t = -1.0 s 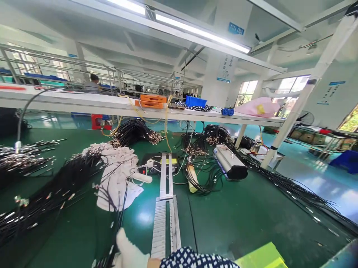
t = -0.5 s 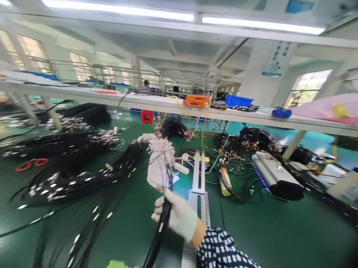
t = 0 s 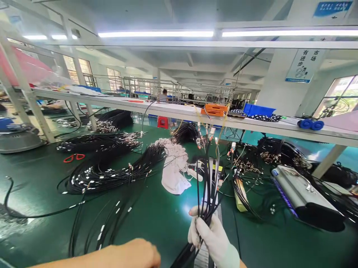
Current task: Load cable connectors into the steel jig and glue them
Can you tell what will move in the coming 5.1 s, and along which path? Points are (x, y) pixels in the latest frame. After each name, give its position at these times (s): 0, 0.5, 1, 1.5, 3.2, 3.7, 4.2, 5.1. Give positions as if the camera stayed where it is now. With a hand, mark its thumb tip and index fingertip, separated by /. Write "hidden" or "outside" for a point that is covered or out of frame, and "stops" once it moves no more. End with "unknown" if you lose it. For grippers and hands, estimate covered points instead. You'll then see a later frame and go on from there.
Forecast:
bundle of black cables with metal connectors: (191, 249) (190, 243) (193, 238) (193, 238) hidden outside (186, 219) (125, 234)
left hand: outside (192, 198)/(198, 166) (200, 183)/(197, 192) (212, 207)/(209, 214) outside (165, 189)/(168, 197) (156, 151)/(136, 162) (189, 215)/(181, 220)
right hand: (198, 217)/(189, 216) (188, 221)/(184, 215) (201, 204)/(196, 201) (206, 187)/(200, 181) unknown

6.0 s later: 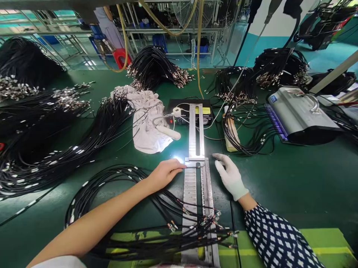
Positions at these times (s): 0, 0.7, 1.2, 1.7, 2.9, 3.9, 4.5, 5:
bundle of black cables with metal connectors: (95, 201) (101, 192) (98, 196) (91, 210) (98, 201) (97, 206) (101, 203) (96, 213)
left hand: (182, 169)/(187, 169) (180, 166)/(189, 168) (176, 170)/(188, 167) (173, 194)/(175, 199) (182, 173)/(189, 172) (189, 174)/(189, 176) (187, 176)/(194, 176) (188, 188)/(193, 182)
right hand: (216, 161)/(213, 156) (215, 163)/(211, 158) (213, 162)/(210, 159) (215, 172)/(211, 166) (213, 171)/(209, 166) stops

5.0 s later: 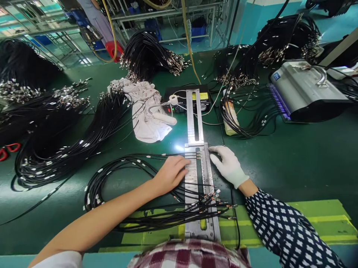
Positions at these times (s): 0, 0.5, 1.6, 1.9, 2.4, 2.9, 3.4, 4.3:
bundle of black cables with metal connectors: (105, 192) (105, 190) (107, 189) (104, 193) (106, 194) (108, 189) (110, 187) (111, 186)
left hand: (188, 170)/(193, 164) (184, 165)/(186, 166) (178, 165)/(187, 161) (182, 172)/(187, 165) (177, 165)/(178, 167) (178, 163)/(179, 167) (180, 167)/(188, 164) (178, 169)/(187, 164)

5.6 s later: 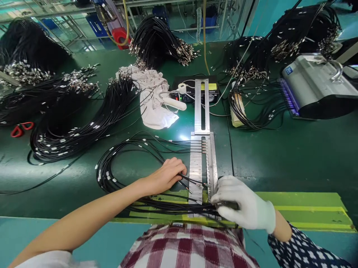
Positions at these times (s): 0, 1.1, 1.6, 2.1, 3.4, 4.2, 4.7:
bundle of black cables with metal connectors: (115, 182) (118, 169) (120, 168) (116, 176) (118, 173) (116, 176) (119, 172)
left hand: (181, 175)/(183, 178) (185, 153)/(193, 153) (185, 156)/(194, 155) (189, 176)/(193, 170) (182, 160)/(192, 157) (191, 163)/(192, 164) (193, 161)/(194, 163)
right hand: (217, 206)/(211, 204) (219, 150)/(216, 152) stops

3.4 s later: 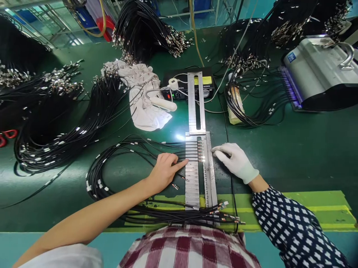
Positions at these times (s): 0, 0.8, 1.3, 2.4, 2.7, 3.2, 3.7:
bundle of black cables with metal connectors: (105, 185) (102, 189) (105, 185) (106, 184) (107, 184) (104, 190) (101, 195)
left hand: (177, 163)/(188, 160) (186, 167)/(187, 168) (189, 165)/(190, 166) (191, 167)/(192, 169) (190, 167)/(195, 167) (184, 169)/(194, 164) (165, 175)/(165, 175)

